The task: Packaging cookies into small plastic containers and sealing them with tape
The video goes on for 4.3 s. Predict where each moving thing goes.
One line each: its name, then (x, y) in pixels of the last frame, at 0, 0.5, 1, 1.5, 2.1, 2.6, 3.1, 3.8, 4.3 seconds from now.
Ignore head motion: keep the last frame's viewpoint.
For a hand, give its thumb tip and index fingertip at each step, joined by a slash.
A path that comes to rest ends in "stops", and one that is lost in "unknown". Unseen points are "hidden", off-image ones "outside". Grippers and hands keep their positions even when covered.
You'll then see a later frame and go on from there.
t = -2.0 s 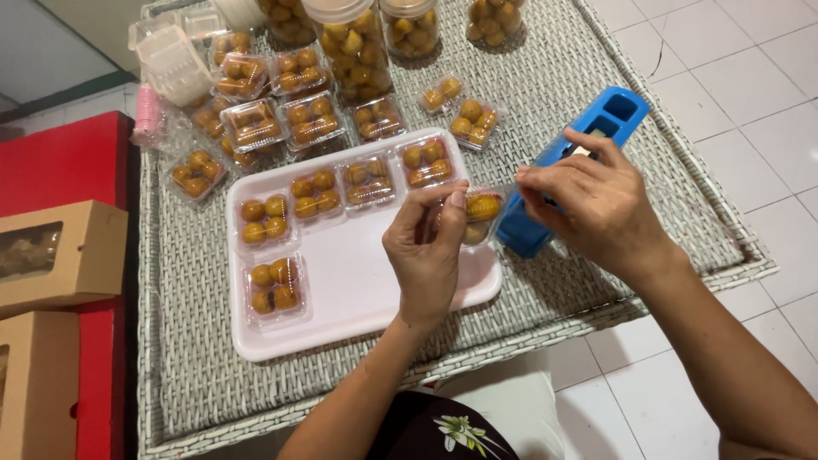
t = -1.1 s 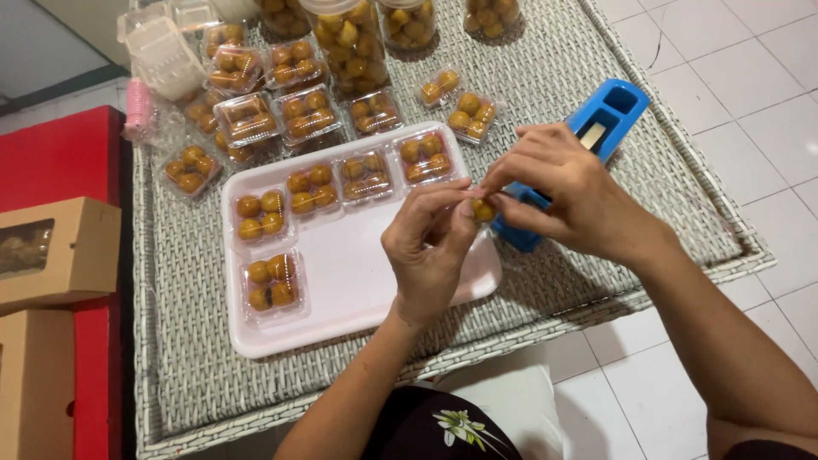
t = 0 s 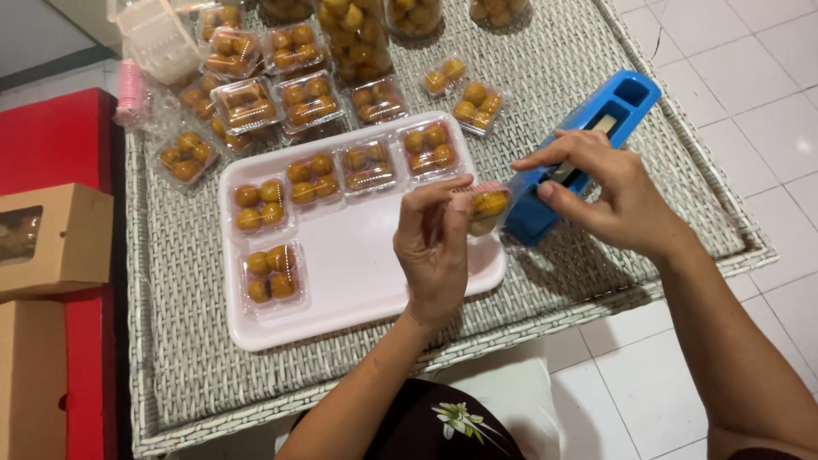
clear plastic container of four cookies: (478, 208) (484, 207) (498, 207) (500, 208) (504, 214) (506, 211) (503, 211) (464, 260) (467, 263)
left hand: (462, 203)/(456, 198) (456, 198)/(453, 196) (462, 196)/(459, 197) (465, 199)/(464, 199) (539, 212)/(524, 185) (529, 199)/(530, 177) (528, 197)/(529, 180) (490, 247)/(487, 230) (493, 254)/(489, 233)
right hand: (540, 190)/(522, 167) (527, 185)/(531, 161) (540, 182)/(536, 164) (534, 184)/(533, 176) (529, 186)/(534, 186) (563, 189)/(568, 163) (559, 168)/(568, 167) (523, 217)/(529, 217) (524, 210)/(541, 191)

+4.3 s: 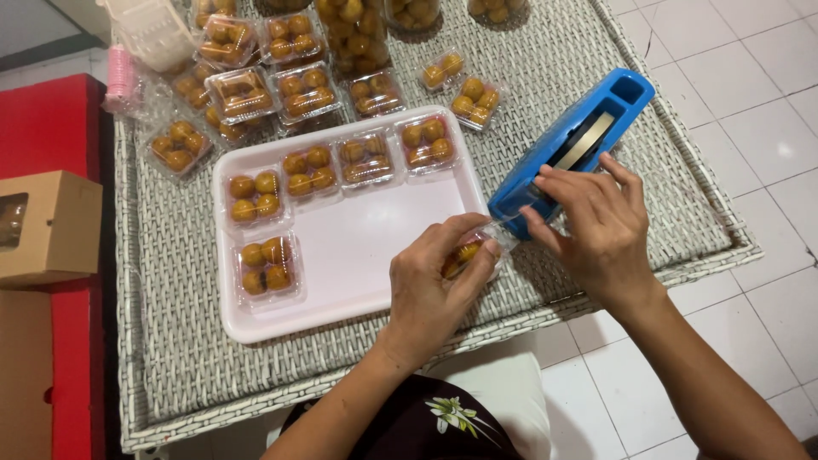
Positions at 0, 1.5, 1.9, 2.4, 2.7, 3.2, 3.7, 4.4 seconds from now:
clear plastic container of four cookies: (467, 254) (459, 260) (460, 260) (437, 259) (428, 262) (432, 270) (438, 267) (429, 284)
strip of clear tape: (506, 221) hidden hidden (481, 227) (476, 228) (470, 225) hidden hidden
left hand: (493, 245)/(489, 225) (483, 249)/(476, 225) (489, 251)/(481, 228) (453, 245)/(451, 229) (444, 250)/(441, 237) (433, 244)/(432, 237) (421, 234)/(424, 237) (431, 257)/(433, 258)
right hand: (522, 203)/(540, 183) (523, 191)/(527, 212) (538, 203)/(521, 216) (517, 217)/(526, 213) (513, 223)/(521, 220) (508, 211)/(507, 211) (508, 220)/(517, 230) (515, 235)/(521, 229)

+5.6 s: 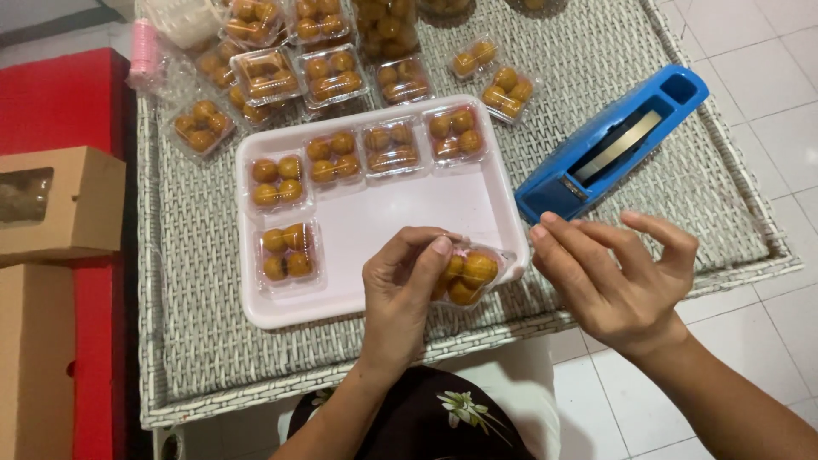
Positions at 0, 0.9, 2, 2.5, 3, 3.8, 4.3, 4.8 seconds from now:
clear plastic container of four cookies: (463, 272) (461, 278) (462, 277) (455, 279) (453, 283) (447, 281) (445, 282) (451, 285)
strip of clear tape: hidden (493, 246) (492, 251) (485, 251) (466, 247) hidden hidden hidden
right hand: (536, 245)/(535, 230) (531, 263)/(528, 254) (530, 272)/(521, 264) (523, 281)/(513, 261) (513, 277)/(489, 254) (492, 287)/(485, 266) (498, 273)/(492, 244) (514, 277)/(495, 245)

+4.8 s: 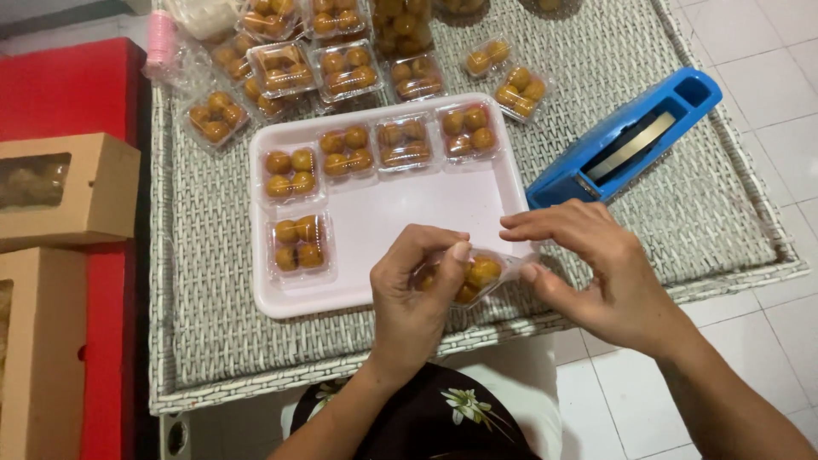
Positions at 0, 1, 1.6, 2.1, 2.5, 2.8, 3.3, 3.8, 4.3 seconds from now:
clear plastic container of four cookies: (463, 276) (468, 268) (495, 272) (515, 280) (513, 273) (510, 268) (498, 269) (503, 262) (498, 256)
left hand: (462, 250)/(468, 249) (463, 241)/(474, 238) (484, 242)/(491, 231) (542, 268)/(545, 267) (527, 258)/(533, 254) (518, 257)/(527, 251) (523, 265)/(525, 256) (525, 267)/(526, 254) (513, 256)/(515, 250)
right hand: (525, 269)/(506, 237) (518, 248)/(508, 248) (534, 252)/(532, 247) (576, 261)/(558, 235) (559, 262)/(557, 247) (549, 263)/(561, 253) (551, 265)/(560, 256) (550, 261)/(563, 249) (547, 258)/(573, 244)

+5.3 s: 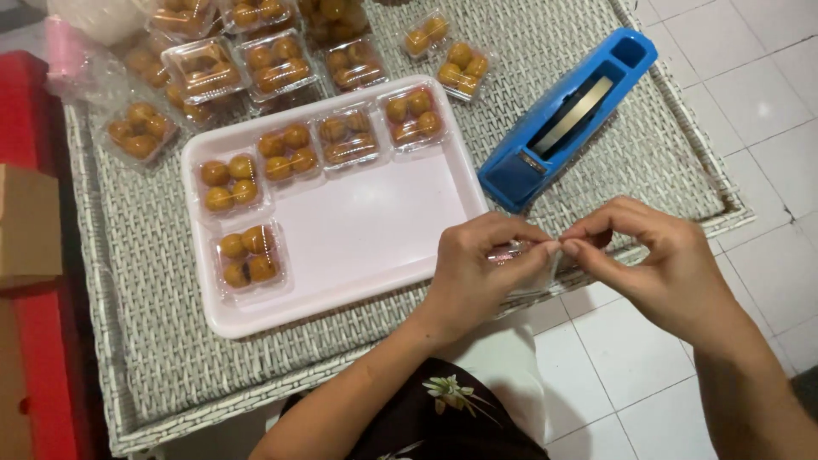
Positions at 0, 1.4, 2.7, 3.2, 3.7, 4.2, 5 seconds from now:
clear plastic container of four cookies: (518, 262) (521, 226) (471, 234) (435, 255) (410, 287) (387, 270) (339, 279)
left hand: (551, 248)/(552, 242) (521, 178)/(523, 185) (474, 193)/(478, 200) (454, 233)/(454, 234) (409, 245)/(415, 250) (371, 220)/(385, 200) (338, 223)/(341, 224)
right hand: (568, 250)/(567, 242) (555, 177)/(534, 155) (505, 210)/(516, 182) (473, 233)/(479, 210) (436, 240)/(443, 222) (551, 228)/(553, 228) (437, 290)/(440, 286)

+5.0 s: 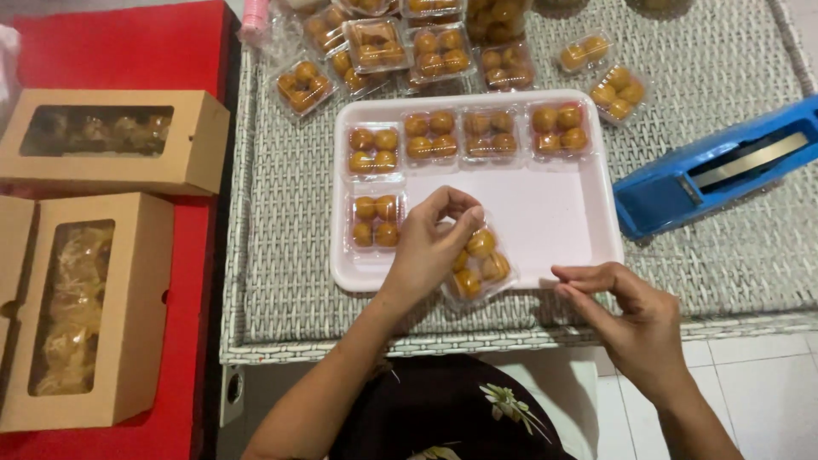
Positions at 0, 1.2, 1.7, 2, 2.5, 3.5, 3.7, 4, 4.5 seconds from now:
clear plastic container of four cookies: (474, 263) (441, 211) (439, 212) (439, 212) (439, 212) (439, 212) (439, 212) (439, 212) hidden
clear plastic container of four cookies: (304, 87) (304, 87) (304, 87) (304, 87) (309, 91) (279, 107) (292, 116) (408, 180) (467, 228)
left hand: (479, 211)/(477, 212) (407, 263)/(395, 191) (395, 227)/(388, 192) (300, 93)/(254, 104) (279, 75)/(269, 87) (244, 90)/(250, 88) (262, 93)/(264, 102) (377, 138)/(377, 151) (456, 202)/(464, 189)
right hand: (563, 298)/(569, 295) (466, 229)/(491, 225) (501, 229)/(500, 223) (582, 294)/(588, 292) (725, 310)/(713, 319) unknown

